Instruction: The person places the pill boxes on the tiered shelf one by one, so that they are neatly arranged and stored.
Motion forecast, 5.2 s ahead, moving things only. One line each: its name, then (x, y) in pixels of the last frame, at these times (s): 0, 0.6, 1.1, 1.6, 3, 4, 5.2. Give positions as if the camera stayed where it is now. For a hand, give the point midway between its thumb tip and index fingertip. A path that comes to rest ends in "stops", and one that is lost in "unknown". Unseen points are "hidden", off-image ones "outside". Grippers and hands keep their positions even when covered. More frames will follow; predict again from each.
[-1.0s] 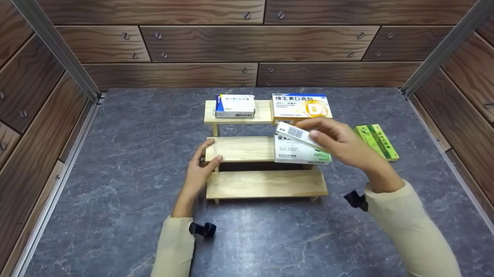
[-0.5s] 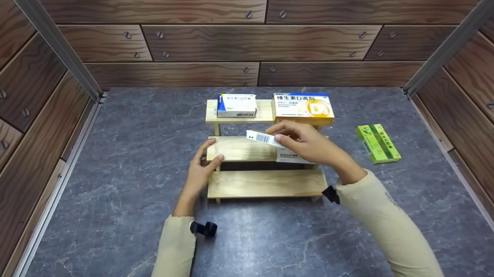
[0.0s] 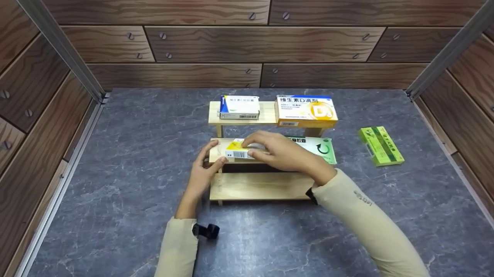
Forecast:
right hand: (253, 153) (248, 159) (247, 160) (258, 154) (392, 125) (393, 150) (395, 156)

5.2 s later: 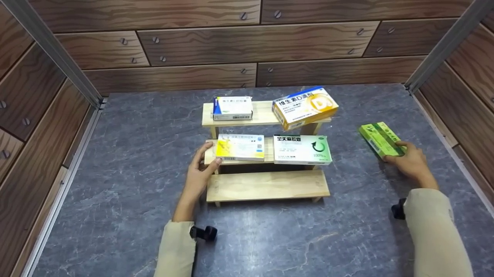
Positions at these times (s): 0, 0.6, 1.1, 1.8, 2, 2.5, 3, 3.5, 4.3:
lime green pill box: (383, 141) (417, 127) (422, 112) (381, 118) (360, 131) (322, 180) (309, 195) (303, 187) (300, 185)
right hand: (394, 152) (428, 143) (436, 131) (407, 141) (390, 153) (353, 193) (333, 203) (324, 194) (323, 192)

